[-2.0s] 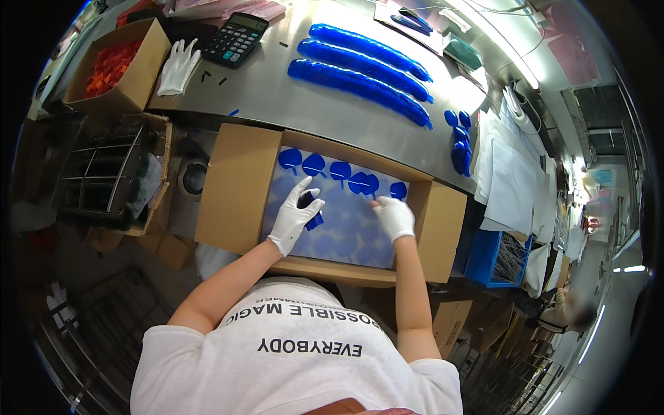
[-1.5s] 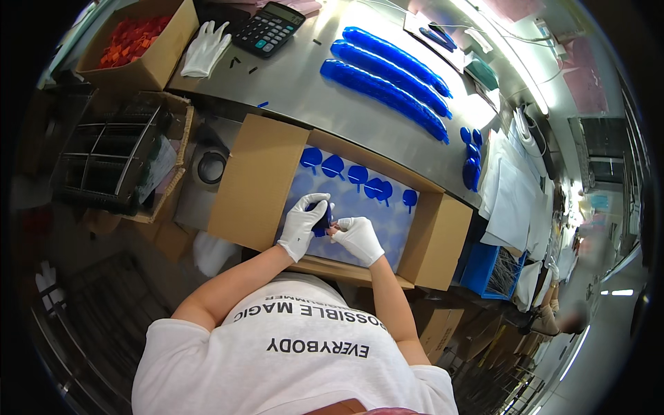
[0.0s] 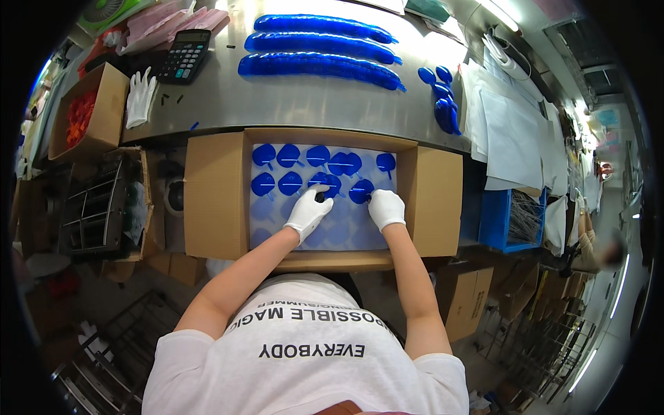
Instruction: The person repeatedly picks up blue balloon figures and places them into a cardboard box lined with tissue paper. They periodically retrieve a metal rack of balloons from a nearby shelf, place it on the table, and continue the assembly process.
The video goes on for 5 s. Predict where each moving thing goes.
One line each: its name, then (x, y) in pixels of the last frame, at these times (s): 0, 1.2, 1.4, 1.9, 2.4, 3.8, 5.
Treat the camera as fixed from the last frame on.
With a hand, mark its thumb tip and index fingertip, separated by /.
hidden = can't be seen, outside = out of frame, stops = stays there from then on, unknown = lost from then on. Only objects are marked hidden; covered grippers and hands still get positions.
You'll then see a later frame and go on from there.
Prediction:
batch of blue lenses: (322, 195) (302, 193) (291, 201) (299, 217) (245, 188) (291, 238) (324, 196)
left hand: (330, 202)/(327, 192) (317, 198)/(308, 178) (309, 197)/(297, 183) (285, 196)/(290, 193) (243, 175)/(251, 172) (232, 172)/(232, 158) (277, 237)/(280, 235)
right hand: (375, 201)/(375, 203) (347, 197)/(352, 195) (336, 203)/(339, 202) (306, 229)/(310, 226) (332, 218)/(338, 218) (303, 247)/(312, 246) (353, 238)/(356, 235)

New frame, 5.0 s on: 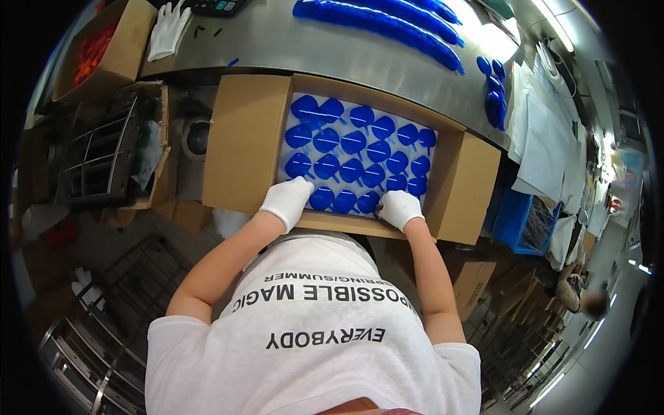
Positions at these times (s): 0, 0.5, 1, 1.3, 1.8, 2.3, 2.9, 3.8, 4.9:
white tissue paper sheet: (543, 151) (543, 151) (543, 151) (543, 151) (543, 151) (547, 155) (519, 172) (375, 164) (358, 162)
left hand: (304, 195)/(308, 193) (320, 202)/(313, 203) (324, 211)/(321, 210) (318, 206)/(315, 204) (312, 197)/(310, 198) (305, 196)/(305, 197) (316, 193)/(317, 180) (339, 168)/(343, 137) (327, 28)/outside
right hand: (379, 207)/(382, 205) (327, 126)/(334, 125) (424, 211)/(428, 211) (407, 207)/(404, 199) (532, 167)/(525, 166) (515, 179)/(522, 173) (449, 163)/(449, 162) (402, 181)/(407, 165) (454, 64)/(454, 57)

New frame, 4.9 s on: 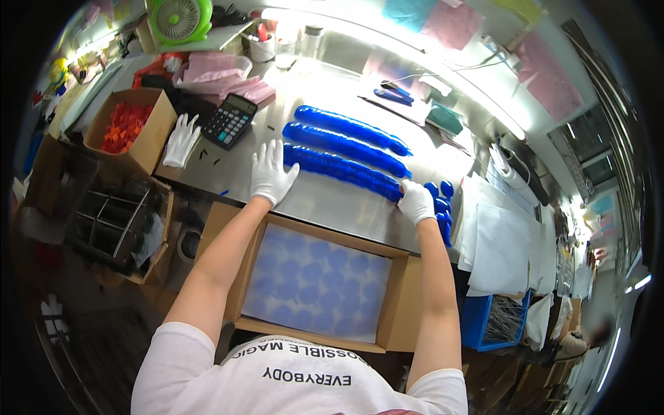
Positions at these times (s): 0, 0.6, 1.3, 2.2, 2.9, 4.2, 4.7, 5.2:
batch of blue lenses: (341, 169) (310, 179) (291, 275) (283, 284) (271, 307) (242, 256) (268, 277) (293, 301)
left hand: (300, 168)/(285, 141) (291, 180)/(292, 160) (296, 267)/(297, 255) (289, 275)/(288, 260) (273, 290)/(278, 289) (232, 238)/(241, 233) (270, 264)/(276, 257) (291, 280)/(298, 283)
right hand: (406, 192)/(405, 186) (315, 157)/(320, 159) (303, 281)/(306, 281) (377, 274)/(382, 277) (290, 279)/(293, 280) (284, 299)/(289, 298) (365, 317)/(370, 319) (291, 313)/(294, 309)

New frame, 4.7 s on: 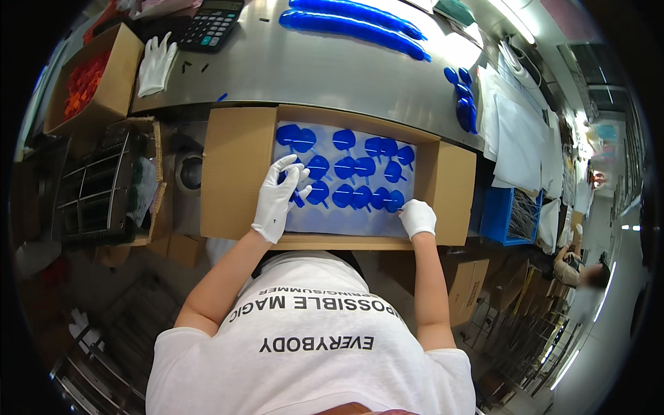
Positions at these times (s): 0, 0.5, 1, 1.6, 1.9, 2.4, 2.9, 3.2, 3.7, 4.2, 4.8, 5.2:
batch of blue lenses: (290, 185) (322, 206) (314, 220) (343, 182) stops
white tissue paper sheet: (521, 142) (521, 142) (521, 142) (521, 142) (521, 142) (521, 142) (521, 142) (521, 142) (521, 142) (521, 142) (525, 148) (478, 162)
left hand: (293, 168)/(296, 159) (319, 182)/(325, 184) (245, 137)/(264, 129) (337, 199)/(333, 187) (359, 186)/(355, 184) (350, 176)/(352, 159) (338, 176)/(342, 163) (326, 172)/(327, 158) (305, 163)/(305, 148) (284, 181)/(294, 168) (284, 178)/(290, 167) (297, 176)/(299, 160)
right hand: (396, 212)/(400, 213) (324, 220)/(324, 215) (328, 230)/(334, 230) (405, 228)/(405, 231) (350, 214)/(349, 209) (396, 176)/(399, 178) (401, 185)/(406, 188) (372, 158)/(378, 158) (386, 162)/(393, 163) (491, 165)/(503, 158) (501, 174)/(500, 172) (441, 170)/(442, 167)

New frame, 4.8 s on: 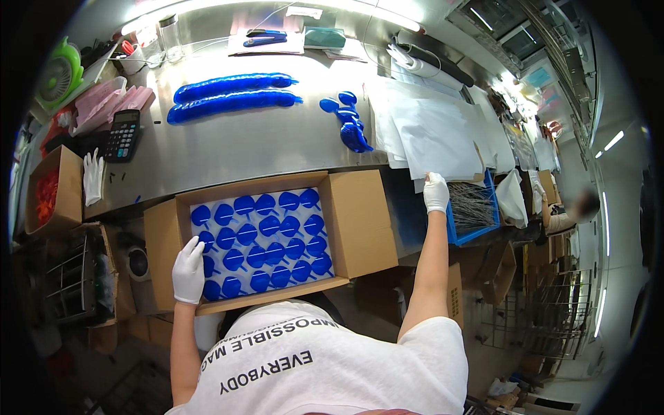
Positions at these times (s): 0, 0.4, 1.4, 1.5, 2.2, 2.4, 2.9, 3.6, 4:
batch of blue lenses: (233, 103) (233, 103) (233, 103) (233, 103) (233, 103) (227, 107) (200, 153) (220, 267) (224, 272)
white tissue paper sheet: (443, 138) (375, 178) (259, 240) (260, 240) (258, 245) stops
left hand: (200, 254)/(201, 244) (209, 250)/(207, 236) (253, 249)/(245, 225) (271, 256)/(266, 229) (212, 140)/(193, 118) (199, 124)/(182, 109) (202, 156)/(179, 147) (216, 251)/(218, 242) (222, 260)/(222, 247)
right hand: (427, 176)/(426, 174) (340, 202)/(341, 198) (296, 231)/(301, 222) (289, 226)/(294, 218) (306, 95)/(305, 89) (268, 97)/(268, 88) (210, 131)/(213, 138) (226, 234)/(233, 232) (287, 209)/(295, 209)

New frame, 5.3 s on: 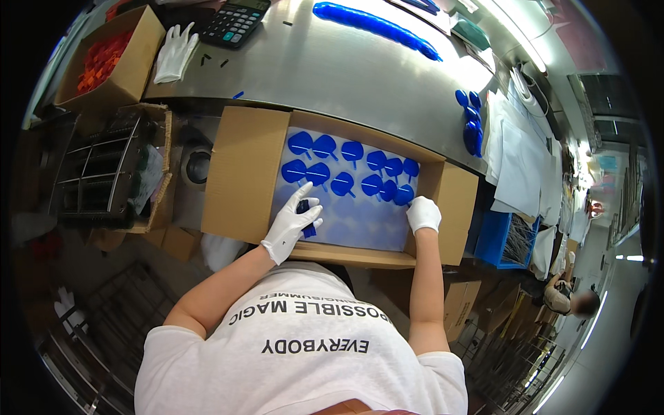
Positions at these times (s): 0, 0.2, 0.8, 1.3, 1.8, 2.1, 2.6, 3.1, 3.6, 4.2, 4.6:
batch of blue lenses: (305, 217) (320, 203) (315, 209) (272, 172) (321, 209) (321, 214) (328, 230) (345, 192) stops
left hand: (318, 206)/(310, 185) (330, 197)/(325, 182) (316, 189)/(317, 186) (267, 152)/(275, 147) (334, 197)/(331, 192) (330, 199)/(329, 195) (283, 155)/(290, 143) (324, 230)/(328, 220) (304, 203)/(306, 188) (304, 207)/(304, 200) (296, 210)/(299, 205)
right hand: (402, 207)/(407, 207) (352, 216)/(352, 211) (326, 225)/(329, 222) (355, 218)/(359, 218) (341, 225)/(342, 220) (323, 230)/(323, 227) (339, 242)/(343, 240) (406, 244)/(406, 246) (370, 219)/(371, 219) (394, 230)/(390, 232) (498, 200)/(489, 200)

